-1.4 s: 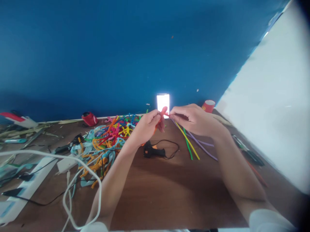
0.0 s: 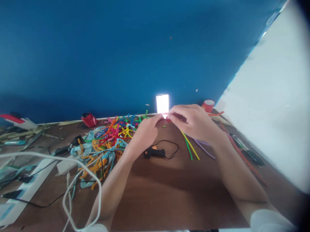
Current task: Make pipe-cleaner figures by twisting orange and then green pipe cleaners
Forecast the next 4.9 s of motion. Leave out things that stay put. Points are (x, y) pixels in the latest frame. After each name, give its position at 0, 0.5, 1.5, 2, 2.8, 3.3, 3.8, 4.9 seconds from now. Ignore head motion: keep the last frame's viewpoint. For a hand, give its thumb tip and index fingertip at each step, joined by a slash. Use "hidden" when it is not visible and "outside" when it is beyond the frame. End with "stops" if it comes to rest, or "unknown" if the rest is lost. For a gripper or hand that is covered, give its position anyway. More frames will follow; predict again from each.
orange pipe-cleaner figure: (167, 120) (162, 114) (167, 123) (163, 120) (159, 116) (156, 124) (160, 117) (162, 115)
left hand: (165, 121)/(167, 125) (162, 110)/(161, 121) (168, 121)/(163, 132) (158, 118)/(157, 127) (159, 110)/(159, 123) (162, 115)/(161, 127) (168, 120)/(159, 112) (163, 115)/(165, 127)
right hand: (171, 116)/(169, 120) (169, 115)/(170, 121) (168, 118)/(170, 119) (168, 116)/(166, 121) (168, 114)/(166, 117) (167, 118)/(159, 114) (168, 118)/(161, 117) (165, 116)/(164, 113)

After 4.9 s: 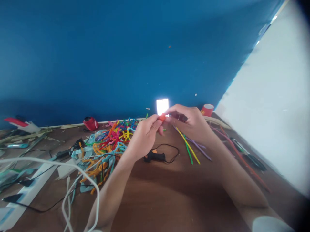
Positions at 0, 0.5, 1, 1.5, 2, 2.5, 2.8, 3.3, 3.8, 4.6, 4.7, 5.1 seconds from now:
orange pipe-cleaner figure: (161, 119) (162, 119) (161, 115) (156, 131) (161, 122) (161, 116) (161, 123) (160, 129) (160, 118) (159, 122) stops
left hand: (163, 119)/(164, 130) (166, 122)/(167, 122) (160, 119)/(161, 113) (165, 119)/(166, 120) (168, 125)/(168, 123) (160, 119)/(162, 114) (166, 121)/(168, 120) (166, 124)/(167, 128) (161, 120)/(164, 115) (162, 116)/(164, 121) (163, 117)/(164, 125) (161, 119)/(160, 123)
right hand: (165, 120)/(164, 117) (165, 120)/(162, 120) (164, 117)/(159, 112) (166, 120)/(161, 114) (167, 122)/(163, 122) (165, 120)/(159, 114) (168, 119)/(162, 117) (165, 125)/(162, 122) (163, 119)/(163, 116) (160, 127)/(165, 129) (161, 127)/(166, 129) (162, 124)/(164, 127)

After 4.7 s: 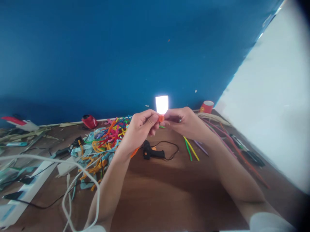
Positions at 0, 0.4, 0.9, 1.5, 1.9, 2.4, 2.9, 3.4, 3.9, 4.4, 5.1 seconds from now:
orange pipe-cleaner figure: (160, 119) (158, 119) (151, 131) (156, 140) (159, 121) (161, 115) (160, 131) (155, 131) (157, 124) (161, 131) (159, 113)
left hand: (161, 114)/(162, 122) (159, 116)/(158, 120) (159, 122)/(157, 127) (156, 121)/(154, 124) (161, 125)/(158, 122) (159, 118)/(161, 117) (165, 122)/(167, 129) (164, 119)/(166, 119) (162, 119)/(163, 118) (167, 127)/(168, 128) (157, 117)/(159, 115)
right hand: (159, 124)/(164, 127) (160, 121)/(162, 124) (162, 125)/(157, 124) (163, 132)/(164, 130) (163, 120)/(166, 119) (158, 121)/(164, 119) (165, 126)/(161, 118) (165, 116)/(162, 115) (163, 117)/(156, 111) (164, 123)/(159, 121) (164, 114)/(158, 112)

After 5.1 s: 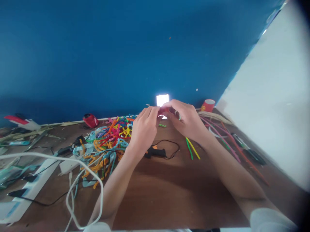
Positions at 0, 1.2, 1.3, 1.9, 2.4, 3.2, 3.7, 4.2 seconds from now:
orange pipe-cleaner figure: (161, 111) (160, 118) (159, 119) (158, 120) (146, 107) (140, 106) (138, 108) (152, 115)
black hot glue gun: (154, 152) (154, 152) (154, 152) (154, 152) (154, 152) (154, 144) (166, 131) (188, 107)
left hand: (159, 116)/(160, 113) (160, 112)/(165, 113) (161, 113)/(163, 115) (159, 114)/(155, 109) (143, 106)/(142, 101) (137, 106)/(134, 102) (133, 107)/(134, 102) (147, 112)/(143, 108)
right hand: (166, 113)/(160, 110) (165, 113)/(160, 110) (165, 114)/(158, 110) (167, 121)/(161, 107) (160, 150)/(158, 144) (167, 144)/(160, 140) unknown

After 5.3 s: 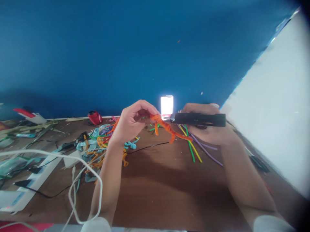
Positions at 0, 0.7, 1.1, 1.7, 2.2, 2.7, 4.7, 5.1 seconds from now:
orange pipe-cleaner figure: (167, 128) (166, 129) (166, 129) (167, 131) (168, 132) (167, 131) (161, 124) (163, 121)
black hot glue gun: (199, 120) (192, 118) (193, 116) (194, 114) (194, 114) (193, 116) (159, 154) (159, 154)
right hand: (188, 125)/(185, 125) (177, 124)/(182, 112) (178, 123)/(183, 113) (179, 122)/(181, 114) (177, 121)/(179, 114) (177, 123)/(181, 114) (168, 136)/(166, 137) (163, 127)/(165, 122)

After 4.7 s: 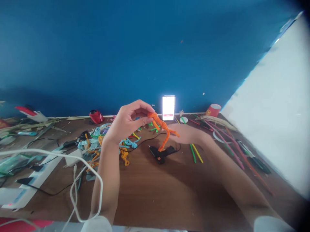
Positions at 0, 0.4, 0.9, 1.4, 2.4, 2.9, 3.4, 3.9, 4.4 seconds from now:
orange pipe-cleaner figure: (162, 125) (164, 121) (167, 122) (172, 121) (170, 119) (174, 129) (182, 137) (183, 138) (188, 138)
left hand: (156, 121)/(154, 113) (160, 118)/(158, 113) (159, 118)/(163, 119) (170, 123)/(169, 117) (168, 119)/(169, 120) (164, 122)/(169, 125) (171, 129)/(174, 132) (171, 131)/(176, 133) (168, 131)/(180, 137)
right hand: (168, 136)/(167, 137) (164, 128)/(166, 123) (171, 116)/(172, 120) (176, 118)/(177, 120) (173, 121)/(173, 124) (169, 117)/(173, 123) (172, 124)/(174, 129) (175, 124)/(173, 132) (177, 125)/(176, 123)

